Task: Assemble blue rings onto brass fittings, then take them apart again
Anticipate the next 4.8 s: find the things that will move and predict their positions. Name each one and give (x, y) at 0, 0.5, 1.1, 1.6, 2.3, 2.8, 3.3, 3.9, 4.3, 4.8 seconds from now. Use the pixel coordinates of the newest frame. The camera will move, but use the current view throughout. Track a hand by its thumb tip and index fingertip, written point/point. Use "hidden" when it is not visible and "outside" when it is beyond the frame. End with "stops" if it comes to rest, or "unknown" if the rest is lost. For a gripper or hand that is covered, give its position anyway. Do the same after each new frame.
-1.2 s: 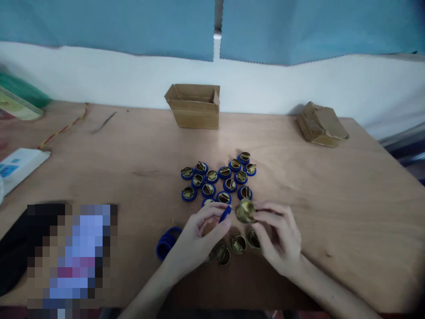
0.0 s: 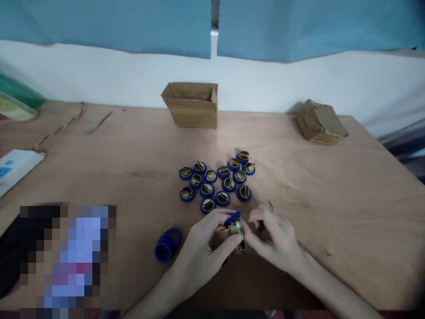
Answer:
brass fitting: (235, 228) (233, 227) (234, 232) (182, 220) (196, 238) (192, 237) (192, 237) (192, 237) hidden hidden
blue ring: (232, 218) (230, 216) (234, 220) (174, 216) (202, 230) (169, 225) (172, 235) hidden hidden hidden
brass fitting: (187, 192) (187, 192) (187, 192) (187, 192) (187, 192) (187, 192) (187, 192) (203, 194) (225, 226) (225, 223)
blue ring: (187, 195) (187, 195) (187, 195) (187, 195) (187, 195) (187, 195) (187, 195) (206, 197) (227, 217) (224, 215)
left hand: (234, 233)/(239, 225) (232, 232)/(237, 222) (230, 237)/(239, 224) (182, 226)/(179, 215) (206, 238)/(201, 235) (170, 233)/(172, 231) (164, 228)/(168, 213) (197, 197)/(194, 200) (220, 222)/(217, 211) (225, 233)/(223, 218)
right hand: (245, 222)/(250, 228) (242, 230)/(245, 243) (254, 220)/(268, 245) (271, 197)/(280, 210) (274, 203)/(282, 217) (272, 195)/(279, 207) (269, 196)/(275, 206) (253, 211)/(254, 215) (228, 238)/(228, 218) (239, 226)/(234, 211)

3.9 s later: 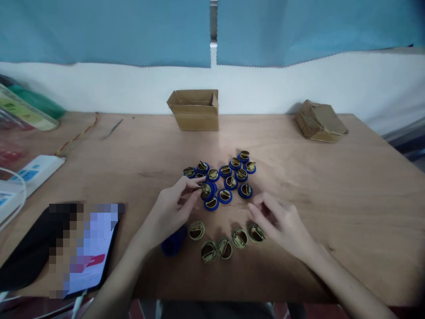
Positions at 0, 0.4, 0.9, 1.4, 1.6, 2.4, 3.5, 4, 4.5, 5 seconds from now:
brass fitting: (206, 190) (226, 218) (227, 216) (229, 221) (229, 220) (229, 221) (228, 214) (236, 211) (231, 213) (229, 216)
blue ring: (209, 192) (228, 210) (225, 208) (228, 214) (229, 214) (229, 216) (223, 219) (213, 219) (216, 228) (215, 232)
left hand: (200, 193)/(197, 195) (221, 214)/(219, 204) (226, 225)/(224, 211) (239, 242)/(226, 218) (238, 242)/(227, 215) (233, 240)/(229, 213) (217, 218)/(222, 210) (217, 208)/(214, 210) (230, 219)/(237, 199) (231, 227)/(235, 202)
right hand: (253, 205)/(255, 210) (229, 229)/(229, 211) (240, 219)/(234, 204) (243, 219)/(238, 212) (240, 218)/(239, 212) (241, 221)/(239, 222) (240, 217)/(237, 212) (245, 214)/(249, 223) (237, 228)/(229, 226) (234, 230)/(235, 232)

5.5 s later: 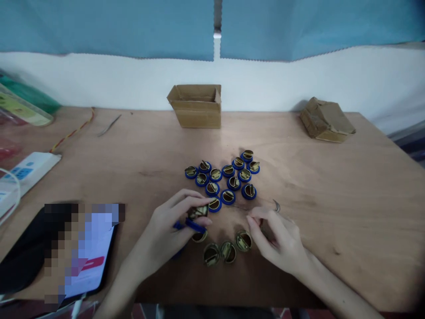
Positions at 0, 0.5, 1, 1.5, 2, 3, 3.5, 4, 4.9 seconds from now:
brass fitting: (200, 211) (211, 219) (222, 227) stops
blue ring: (195, 226) (225, 239) (172, 236) (171, 243) hidden hidden hidden hidden hidden
brass fitting: (214, 204) (214, 204) (214, 204) (214, 204) (214, 204) (234, 206) (234, 216) (234, 225) (235, 208)
blue ring: (214, 206) (214, 206) (214, 206) (214, 206) (214, 206) (238, 199) (234, 208) (235, 219) (236, 218)
left hand: (208, 218)/(213, 207) (225, 231)/(225, 234) (171, 234)/(174, 234) (172, 232)/(168, 238) (199, 213)/(199, 208) (228, 222)/(230, 201) (231, 225)/(235, 205) (235, 230)/(238, 216) (224, 220)/(231, 215)
right hand: (253, 219)/(250, 222) (258, 214)/(255, 219) (258, 217)/(255, 222) (256, 216)/(253, 220) (253, 216)/(248, 221) (239, 212)/(232, 204) (247, 216)/(243, 205) (248, 219)/(243, 215) (244, 222)/(238, 216)

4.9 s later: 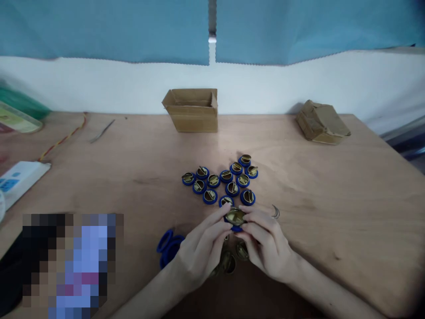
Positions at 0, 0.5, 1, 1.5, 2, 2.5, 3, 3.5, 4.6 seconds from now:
brass fitting: (234, 217) (234, 217) (235, 221) (233, 219) (236, 231) (239, 230) (237, 221) (250, 206) (230, 229)
blue ring: (236, 228) (235, 228) (237, 230) (233, 228) (238, 223) (236, 242) (234, 236) (225, 218) (232, 215)
left hand: (223, 230)/(230, 225) (225, 228)/(228, 225) (223, 228)/(222, 224) (223, 226)/(219, 228) (228, 231)/(235, 217) (230, 236)/(227, 240) (225, 230)/(222, 232) (221, 216)/(210, 214) (227, 219)/(230, 230)
right hand: (244, 232)/(238, 226) (244, 233)/(238, 224) (243, 226)/(242, 225) (245, 227)/(241, 218) (248, 231)/(244, 229) (246, 225)/(246, 233) (246, 213)/(245, 231) (261, 211)/(253, 215) (241, 238)/(239, 223)

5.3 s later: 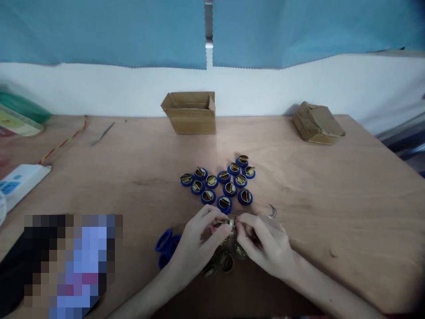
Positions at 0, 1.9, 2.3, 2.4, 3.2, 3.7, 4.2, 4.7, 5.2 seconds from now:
brass fitting: (227, 226) (197, 223) (203, 225) stops
blue ring: hidden (195, 203) (196, 203) (185, 200) (165, 234) stops
brass fitting: (224, 203) (224, 203) (224, 203) (224, 203) (224, 203) (226, 202) (240, 215) (233, 215) (238, 220)
blue ring: (224, 206) (224, 206) (224, 206) (224, 206) (224, 206) (227, 206) (245, 211) (236, 207) (235, 211)
left hand: (226, 224)/(230, 229) (198, 226)/(197, 222) (205, 222)/(201, 218) (181, 219)/(190, 218) (157, 235)/(164, 222) (219, 202)/(225, 204) (232, 228)/(242, 226) (233, 220)/(237, 197) (240, 229)/(236, 213)

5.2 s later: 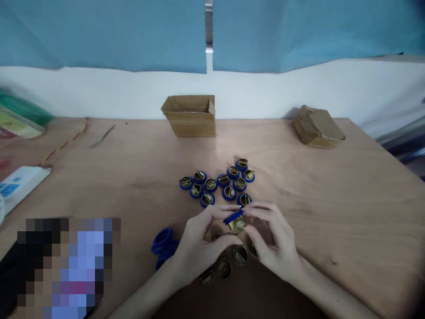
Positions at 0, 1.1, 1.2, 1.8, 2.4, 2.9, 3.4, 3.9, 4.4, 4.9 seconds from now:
brass fitting: (236, 225) (235, 226) (235, 228) (236, 230) (238, 229) (234, 222) (224, 209) (237, 221) (242, 215) (232, 225)
blue ring: (233, 216) (233, 217) (232, 219) (236, 222) (238, 226) (234, 225) (223, 215) (225, 230) (217, 225) (226, 243)
left hand: (238, 234)/(234, 219) (239, 240)/(240, 209) (238, 238)/(240, 209) (239, 240)/(243, 213) (236, 240)/(244, 219) (233, 235)/(240, 216) (219, 217)/(224, 204) (223, 220)/(221, 223) (223, 214)/(218, 205) (236, 232)/(244, 213)
right hand: (248, 223)/(245, 212) (246, 225)/(243, 213) (247, 227)/(241, 215) (248, 228)/(245, 221) (247, 226)/(244, 228) (244, 229)/(241, 233) (257, 224)/(246, 219) (241, 225)/(249, 233) (246, 220)/(255, 230) (236, 237)/(240, 246)

